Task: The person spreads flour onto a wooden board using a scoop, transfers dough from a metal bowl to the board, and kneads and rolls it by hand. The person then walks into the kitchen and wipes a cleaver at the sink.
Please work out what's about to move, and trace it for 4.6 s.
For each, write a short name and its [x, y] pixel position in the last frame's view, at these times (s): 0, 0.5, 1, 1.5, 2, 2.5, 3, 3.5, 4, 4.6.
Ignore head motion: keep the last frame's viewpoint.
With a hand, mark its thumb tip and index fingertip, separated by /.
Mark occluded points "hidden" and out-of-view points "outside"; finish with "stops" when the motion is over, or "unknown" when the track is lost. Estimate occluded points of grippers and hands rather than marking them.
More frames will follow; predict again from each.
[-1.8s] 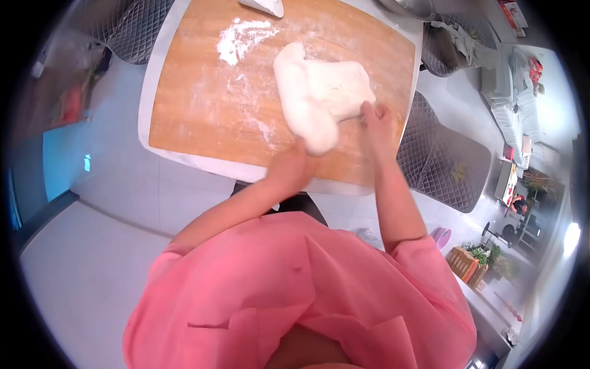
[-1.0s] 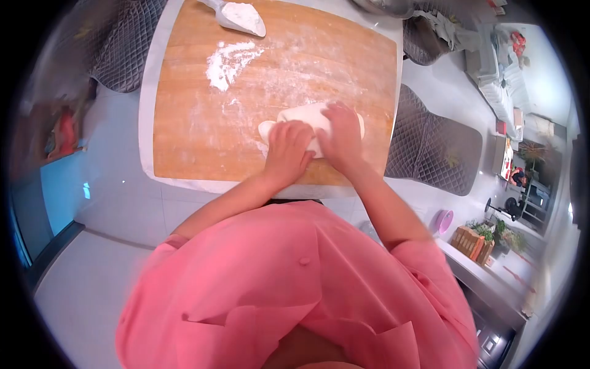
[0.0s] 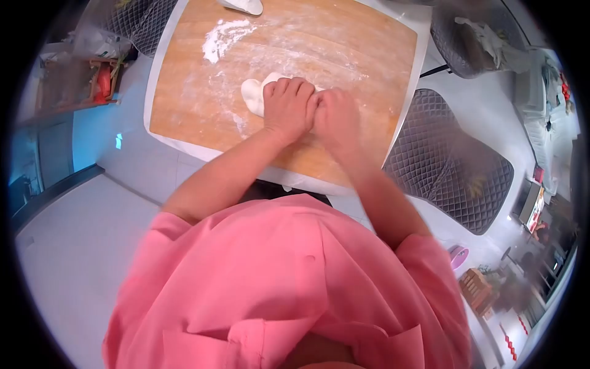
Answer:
white dough: [300, 101] [322, 72] [286, 103] [309, 67] [297, 110] [306, 82] [316, 103] [337, 77] [306, 96] [333, 73]
left hand: [315, 94]/[310, 89] [334, 18]/[328, 21] [287, 109]/[288, 102] [319, 22]/[317, 24] [296, 115]/[292, 102] [293, 33]/[288, 31] [339, 85]/[335, 82] [357, 33]/[350, 33] [311, 96]/[308, 92] [336, 30]/[327, 38]
right hand: [315, 103]/[318, 103] [343, 19]/[342, 19] [283, 102]/[288, 96] [326, 18]/[329, 26] [314, 93]/[321, 87] [318, 24]/[320, 30] [348, 105]/[347, 98] [364, 47]/[363, 47] [310, 94]/[314, 88] [352, 31]/[355, 38]

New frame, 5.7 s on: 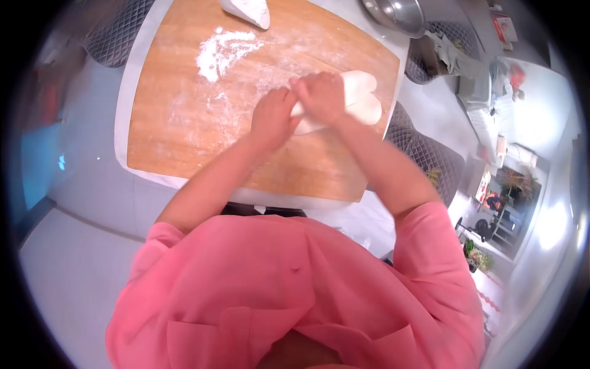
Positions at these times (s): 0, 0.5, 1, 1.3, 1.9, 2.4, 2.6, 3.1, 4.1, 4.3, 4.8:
white dough: [330, 101] [322, 86] [330, 125] [329, 123] [331, 122] [331, 120] [331, 118] [289, 109] [290, 115] stops
left hand: [298, 116]/[299, 95] [282, 68]/[277, 47] [334, 110]/[318, 108] [335, 92]/[329, 93] [350, 95]/[343, 96] [355, 116]/[353, 93] [303, 161]/[298, 131] [223, 108]/[231, 88] [226, 132]/[217, 108] [193, 153]/[186, 135] [192, 287]/[183, 286]
right hand: [295, 88]/[300, 90] [279, 43]/[284, 37] [342, 108]/[344, 104] [339, 91]/[340, 88] [357, 100]/[355, 101] [363, 119]/[370, 101] [354, 158]/[367, 132] [311, 162]/[320, 139] [257, 135]/[258, 136] [253, 192]/[253, 190] [205, 228]/[210, 227]

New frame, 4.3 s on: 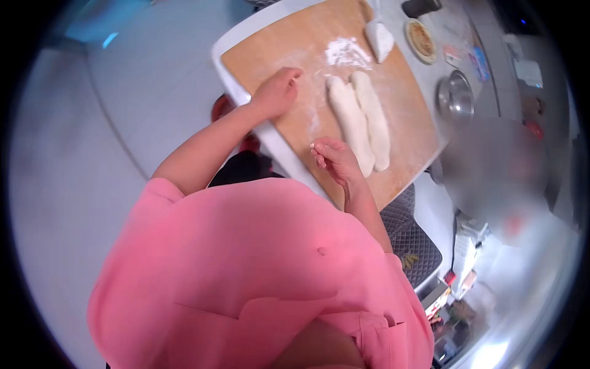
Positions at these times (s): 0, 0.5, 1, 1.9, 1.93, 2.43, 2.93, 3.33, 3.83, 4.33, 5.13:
left hand: [291, 88]/[296, 74] [155, 208]/[148, 201] [137, 213]/[132, 207] [125, 189]/[124, 187] [125, 189]/[123, 188] [78, 142]/[79, 143] [72, 124]/[73, 126] [53, 60]/[54, 60] [55, 54]/[54, 57] unknown
right hand: [316, 146]/[313, 146] [235, 154]/[238, 158] [226, 126]/[225, 121] [220, 130]/[223, 127] [217, 126]/[221, 124] [160, 53]/[162, 51] [123, 20]/[125, 20] outside unknown

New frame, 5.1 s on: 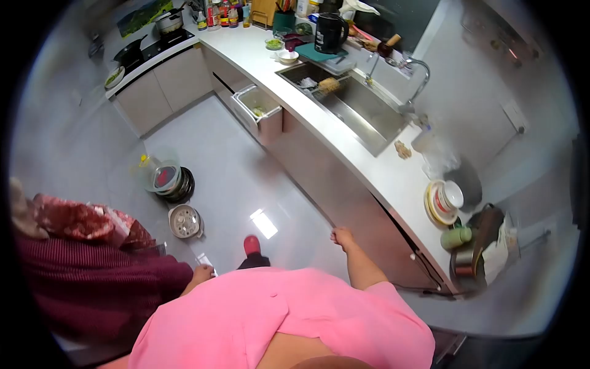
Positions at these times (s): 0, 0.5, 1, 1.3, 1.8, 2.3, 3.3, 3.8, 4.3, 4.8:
hammered steel cleaver with black handle: [308, 41] [308, 41] [308, 41] [308, 41] [296, 36] [264, 36] [362, 77] [361, 82] [354, 87] [361, 91]
left hand: [212, 269]/[213, 271] [185, 217]/[186, 219] [183, 197]/[183, 200] [177, 174]/[178, 179] [185, 153]/[186, 158] [247, 59]/[248, 60] [348, 86]/[345, 91] [348, 89]/[344, 92] [331, 93]/[329, 90] [336, 87]/[338, 86]
right hand: [333, 233]/[332, 236] [267, 129]/[266, 132] [275, 44]/[273, 48] [282, 37]/[280, 42] [281, 32]/[278, 36] [254, 55]/[254, 59] [360, 85]/[359, 91] [374, 100]/[375, 91] [367, 121]/[370, 113] [352, 104]/[351, 85]

